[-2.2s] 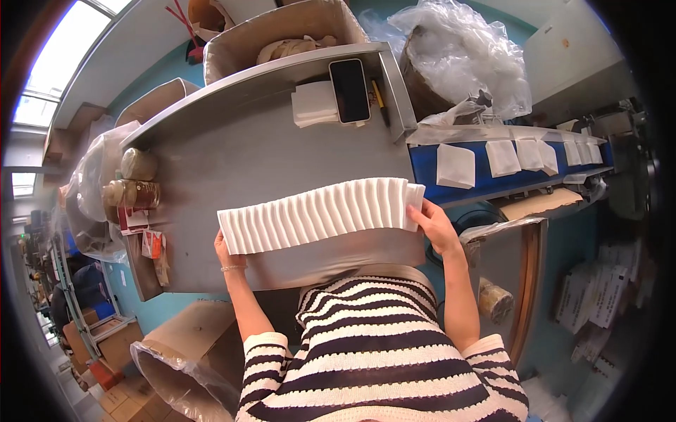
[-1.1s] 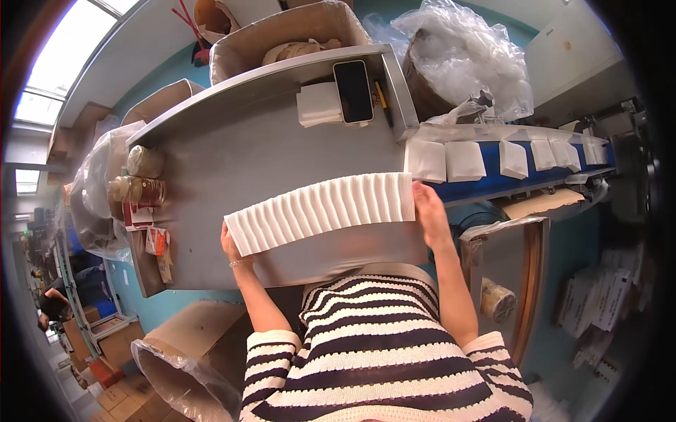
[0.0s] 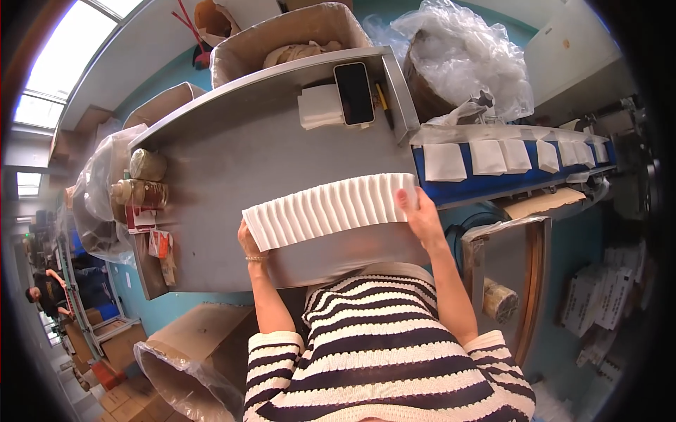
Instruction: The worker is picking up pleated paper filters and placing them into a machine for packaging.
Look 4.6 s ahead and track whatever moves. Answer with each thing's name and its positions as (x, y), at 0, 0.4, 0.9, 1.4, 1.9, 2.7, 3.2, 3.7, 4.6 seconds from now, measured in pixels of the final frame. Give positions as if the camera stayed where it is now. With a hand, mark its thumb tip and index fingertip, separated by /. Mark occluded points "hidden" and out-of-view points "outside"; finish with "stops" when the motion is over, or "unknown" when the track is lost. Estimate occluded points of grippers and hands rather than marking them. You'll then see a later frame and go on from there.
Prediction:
row of folded white paper filters: (328, 208) (329, 205) (314, 206) (318, 205) (333, 204) (344, 204) (349, 207) (344, 209) (338, 209)
small stack of white paper filters: hidden (426, 176) (463, 160) (463, 160) hidden hidden hidden hidden hidden
small stack of white paper filters: hidden hidden (410, 202) (465, 159) (465, 159) hidden hidden hidden hidden
small stack of white paper filters: hidden hidden hidden (397, 203) (459, 166) (459, 166) hidden hidden hidden
small stack of white paper filters: hidden hidden hidden hidden (408, 204) (469, 164) (469, 164) hidden hidden
small stack of white paper filters: hidden hidden hidden hidden hidden hidden (430, 176) (448, 163) (448, 163)
small stack of white paper filters: hidden hidden hidden hidden hidden hidden hidden (417, 182) (485, 157)
left hand: (265, 221)/(261, 214) (268, 221)/(264, 215) (228, 212)/(224, 221) (246, 209)/(239, 219) (261, 205)/(253, 214) (270, 206)/(266, 219) (277, 205)/(270, 212) (283, 200)/(279, 208) (286, 204)/(289, 203)
right hand: (406, 189)/(403, 188) (430, 190)/(421, 190) (414, 197)/(409, 194) (398, 204)/(393, 198) (408, 204)/(399, 201) (406, 192)/(397, 191) (438, 191)/(428, 189) (420, 194)/(414, 188) (395, 198)/(391, 192)

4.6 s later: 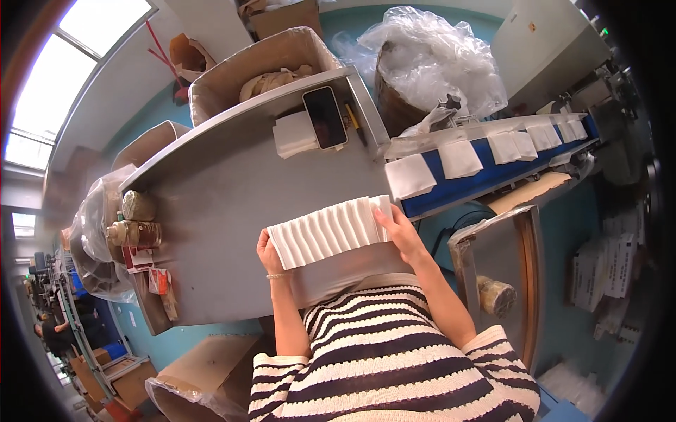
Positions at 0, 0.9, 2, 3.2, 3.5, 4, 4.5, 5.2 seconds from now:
row of folded white paper filters: (324, 231) (337, 234) (350, 226) (353, 222) (342, 224) (339, 225) (334, 225) (343, 227)
small stack of white paper filters: hidden hidden hidden hidden (374, 223) (417, 175) (417, 175) hidden
small stack of white paper filters: hidden hidden hidden hidden hidden (371, 223) (416, 174) (416, 174)
small stack of white paper filters: hidden hidden hidden hidden hidden hidden (373, 193) (420, 172)
left hand: (275, 232)/(277, 231) (294, 231)/(297, 230) (364, 238)/(327, 207) (359, 235)/(324, 208) (369, 237)/(328, 204) (361, 237)/(332, 206) (345, 238)/(318, 207) (349, 242)/(326, 209)
right hand: (376, 213)/(373, 207) (377, 215)/(375, 211) (392, 207)/(387, 208) (388, 207)/(384, 207) (373, 228)/(368, 224) (372, 221)/(367, 222) (380, 205)/(371, 207) (384, 200)/(377, 203)

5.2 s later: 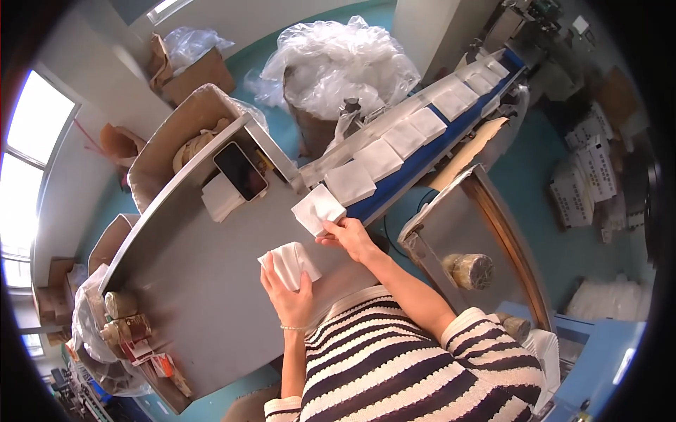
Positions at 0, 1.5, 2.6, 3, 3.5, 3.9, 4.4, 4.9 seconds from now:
row of folded white paper filters: (290, 265) (307, 252) (319, 261) (322, 262) (325, 263) (323, 263) (302, 252) (308, 257)
small stack of white paper filters: (318, 210) (414, 130) hidden hidden hidden hidden hidden hidden
left hand: (303, 275)/(269, 254) (317, 257)/(298, 241) (299, 263)/(317, 254) (302, 263)/(321, 255) (304, 262)/(323, 254) (306, 260)/(324, 252) (317, 269)/(307, 251) (310, 268)/(298, 245)
right hand: (324, 224)/(321, 227) (337, 220)/(337, 220) (341, 227)/(332, 225) (339, 226)/(338, 237) (341, 231)/(339, 235) (340, 234)/(336, 236) (339, 239)/(329, 244) (331, 253)/(327, 241)

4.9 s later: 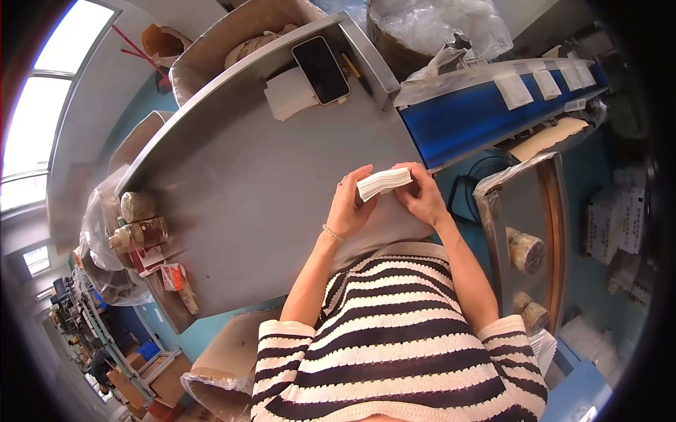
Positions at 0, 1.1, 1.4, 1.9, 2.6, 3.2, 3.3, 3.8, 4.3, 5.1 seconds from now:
row of folded white paper filters: (383, 183) (378, 178) (392, 200) (395, 183) (551, 140) (551, 140) (551, 140) (551, 140) hidden hidden
row of folded white paper filters: hidden hidden hidden hidden hidden (534, 378) (531, 383) (516, 339) stops
tape-wrapped cylindrical weight: (525, 249) (525, 249) (525, 249) (525, 249) (525, 249) (525, 249) (525, 249) (530, 274) (543, 287) (539, 292)
left hand: (372, 196)/(366, 167) (378, 196)/(374, 179) (375, 198)/(385, 183) (371, 190)/(379, 188) (369, 193)/(376, 189) (499, 255)/(517, 227) (517, 264)/(540, 232) (525, 290)/(547, 279) (549, 305)/(555, 284) (543, 268)/(532, 262)
right hand: (399, 185)/(398, 171) (402, 192)/(403, 158) (405, 199)/(399, 180) (426, 163)/(413, 168) (464, 137)/(464, 134) (510, 311)/(517, 309) (531, 345)/(535, 346) (536, 332)/(541, 329) (544, 321)/(549, 317) (515, 386)/(520, 393)

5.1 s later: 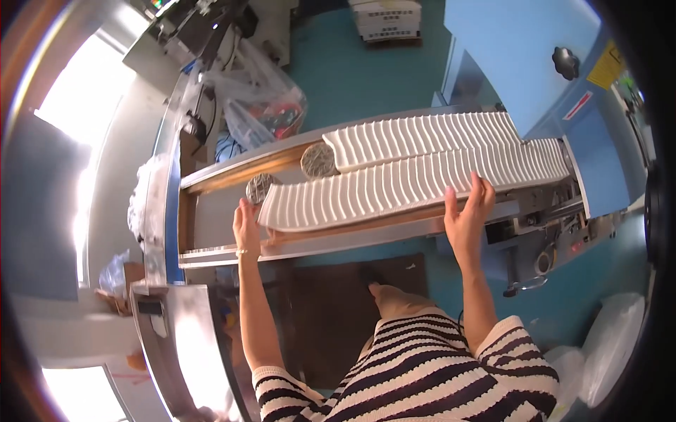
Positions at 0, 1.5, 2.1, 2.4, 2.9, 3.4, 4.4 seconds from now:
row of folded white paper filters: (364, 194) (202, 259) (201, 363) (199, 367) (187, 365) (182, 363) (202, 356)
tape-wrapped cylindrical weight: (262, 190) (262, 190) (262, 190) (262, 190) (298, 209) (419, 188) hidden
left hand: (239, 201)/(251, 204) (166, 301)/(155, 284) (227, 383)/(237, 387) (216, 376)/(223, 374) (215, 363)/(215, 370) (203, 365)/(209, 368) (159, 347)/(158, 354)
right hand: (453, 191)/(475, 173) (217, 242)/(226, 214) (168, 355)/(160, 351) (186, 270)/(180, 258) (317, 209)/(324, 181) (351, 213)/(358, 202) (203, 356)/(224, 341)

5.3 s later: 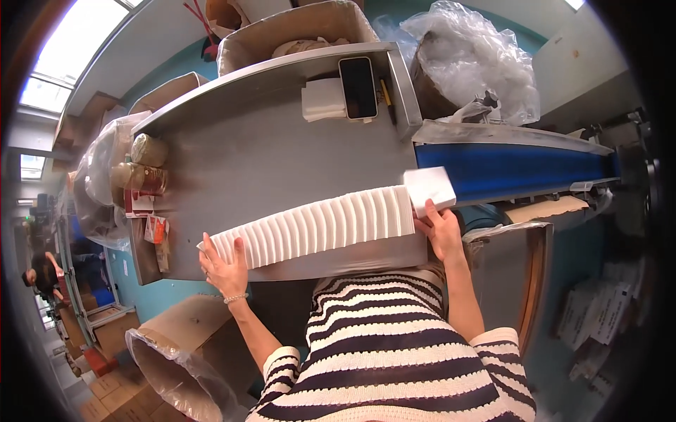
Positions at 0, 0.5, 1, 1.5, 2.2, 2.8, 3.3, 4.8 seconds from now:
row of folded white paper filters: (315, 227) (317, 220) (318, 218) (317, 216) (321, 211) (321, 214) (316, 213) (322, 211)
small stack of white paper filters: (430, 190) (584, 141) (584, 141) (584, 141) (584, 141) (584, 141) hidden hidden
small stack of white paper filters: hidden (433, 185) (571, 134) (571, 134) (571, 134) (571, 134) (571, 134) hidden
small stack of white paper filters: hidden hidden (432, 172) (568, 128) (568, 128) (568, 128) (568, 128) hidden
small stack of white paper filters: hidden hidden hidden (430, 166) (510, 150) (510, 150) (510, 150) hidden
small stack of white paper filters: hidden hidden hidden hidden (406, 190) (423, 169) (465, 164) (465, 164)
small stack of white paper filters: hidden hidden hidden hidden hidden hidden (411, 204) (543, 150)
left hand: (236, 241)/(203, 236) (239, 231)/(205, 227) (245, 226)/(211, 220) (250, 224)/(215, 218) (256, 220)/(221, 213) (261, 218)/(223, 211) (263, 217)/(225, 210) (287, 215)/(246, 202)
right hand: (421, 204)/(415, 203) (426, 198)/(420, 197) (423, 197)/(420, 194) (419, 192)/(417, 193) (396, 195)/(403, 187) (431, 188)/(421, 190) (412, 203)/(407, 197) (413, 206)/(407, 199)

